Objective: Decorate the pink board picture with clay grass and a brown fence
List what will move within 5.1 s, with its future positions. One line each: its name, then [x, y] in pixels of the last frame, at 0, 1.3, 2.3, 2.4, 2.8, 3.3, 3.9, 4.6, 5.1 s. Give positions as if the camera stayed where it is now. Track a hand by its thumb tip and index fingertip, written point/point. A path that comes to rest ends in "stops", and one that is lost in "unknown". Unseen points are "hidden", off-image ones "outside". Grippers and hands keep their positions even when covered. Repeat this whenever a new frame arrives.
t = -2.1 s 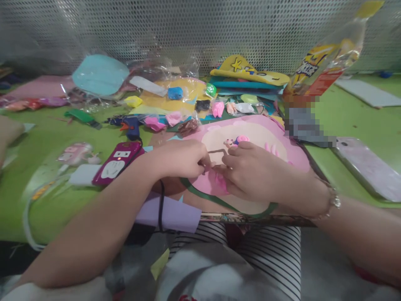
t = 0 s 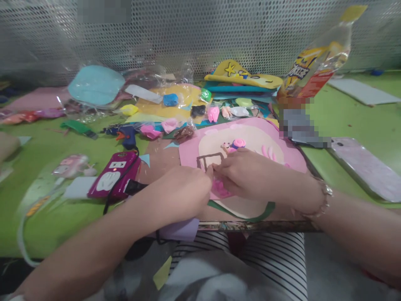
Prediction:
brown clay in clear plastic wrap: [185, 132] [209, 130] [212, 134] [207, 133] [213, 136] [216, 138] [213, 144] [192, 125] hidden
left hand: [201, 186]/[209, 175] [208, 137]/[212, 133] [221, 137]/[213, 143] [217, 131]/[210, 140] [219, 141]/[213, 141] [220, 146]/[213, 144] [221, 152]/[211, 146] [198, 133]/[191, 131] [213, 101]/[235, 122]
right hand: [223, 180]/[228, 181] [234, 127]/[223, 125] [238, 127]/[235, 133] [241, 121]/[237, 125] [227, 138]/[224, 145] [230, 137]/[231, 141] [227, 148]/[232, 157] [246, 106]/[240, 103] [229, 141]/[207, 131]

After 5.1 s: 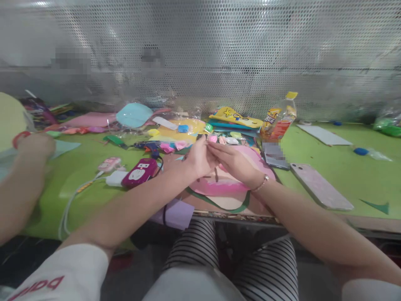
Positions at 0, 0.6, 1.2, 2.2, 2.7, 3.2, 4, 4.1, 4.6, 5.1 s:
left hand: [210, 131]/[224, 144] [196, 131]/[226, 139] [194, 134]/[221, 137] [194, 135]/[220, 138] [198, 137]/[223, 138] [202, 138]/[218, 139] [190, 125]/[199, 127] [192, 126]/[201, 129] [193, 127]/[204, 131] [197, 127]/[209, 133]
right hand: [219, 156]/[205, 147] [210, 169]/[202, 146] [209, 177]/[199, 152] [208, 172]/[199, 151] [211, 161]/[202, 146] [213, 155]/[202, 144] [211, 163]/[209, 165] stops

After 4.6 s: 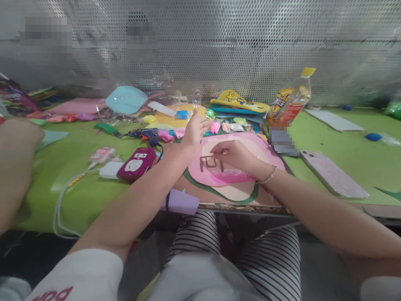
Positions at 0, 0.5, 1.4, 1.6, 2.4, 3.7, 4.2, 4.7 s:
left hand: [195, 111]/[207, 115] [199, 111]/[212, 118] [200, 153]/[203, 158] [201, 155]/[206, 159] [202, 153]/[206, 159] [204, 157]/[209, 160] [202, 158]/[209, 163] [203, 159]/[208, 166]
right hand: [219, 156]/[211, 156] [217, 153]/[212, 154] [217, 153]/[211, 155] [217, 153]/[211, 155] [214, 154]/[215, 156] [221, 147]/[215, 149] [231, 150]/[219, 147] [227, 146]/[220, 152]

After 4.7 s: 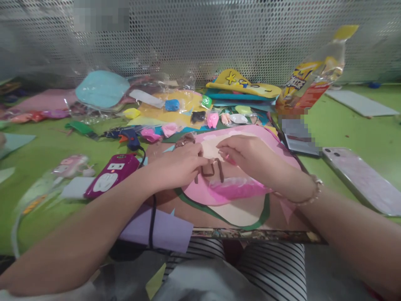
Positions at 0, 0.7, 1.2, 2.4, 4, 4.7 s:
brown clay in clear plastic wrap: [185, 140] [188, 135] [210, 148] [209, 168] [208, 160] [211, 164]
left hand: [199, 165]/[205, 172] [183, 147]/[189, 140] [212, 159]/[215, 143] [217, 157]/[213, 162] [213, 152]/[209, 156] [211, 152]/[221, 154]
right hand: [228, 150]/[220, 157] [224, 143]/[216, 145] [228, 136]/[219, 132] [228, 161]/[205, 166] [229, 148]/[220, 151] [224, 158]/[218, 162]

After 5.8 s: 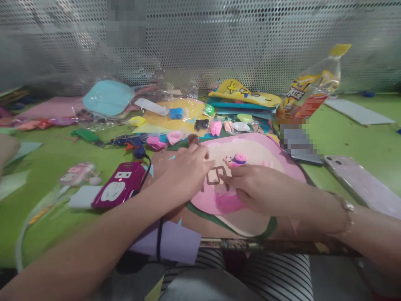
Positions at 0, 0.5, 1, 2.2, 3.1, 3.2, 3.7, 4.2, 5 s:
left hand: [204, 169]/[209, 169] [209, 175]/[215, 175] [208, 175]/[215, 176] [205, 176]/[209, 173] [204, 173]/[213, 172] [204, 172]/[213, 170] [201, 173]/[206, 171] unknown
right hand: [237, 185]/[230, 190] [234, 198]/[227, 196] [236, 198]/[225, 194] [234, 191]/[221, 182] [235, 182]/[221, 172] [235, 183]/[220, 173] [231, 183]/[217, 174] [230, 182]/[216, 173] [227, 182]/[216, 173]

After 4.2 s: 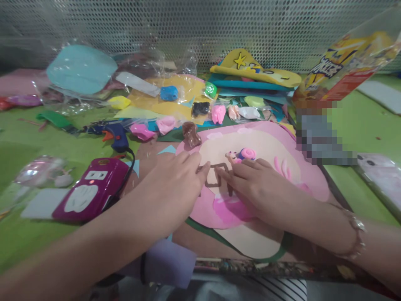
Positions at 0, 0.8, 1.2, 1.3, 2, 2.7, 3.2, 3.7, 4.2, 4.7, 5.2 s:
pink clay sculpting tool: hidden hidden hidden hidden [270, 133] [246, 156] [251, 195] [244, 170] hidden hidden hidden
right hand: [235, 185]/[218, 172] [230, 185]/[217, 173] [294, 123]/[290, 123] [292, 128]/[291, 126] [272, 123]/[269, 134] [246, 166]/[241, 169] [256, 175]/[235, 175] [250, 169]/[234, 172] [233, 178]/[221, 167] [234, 182]/[220, 167] [234, 174]/[222, 163]

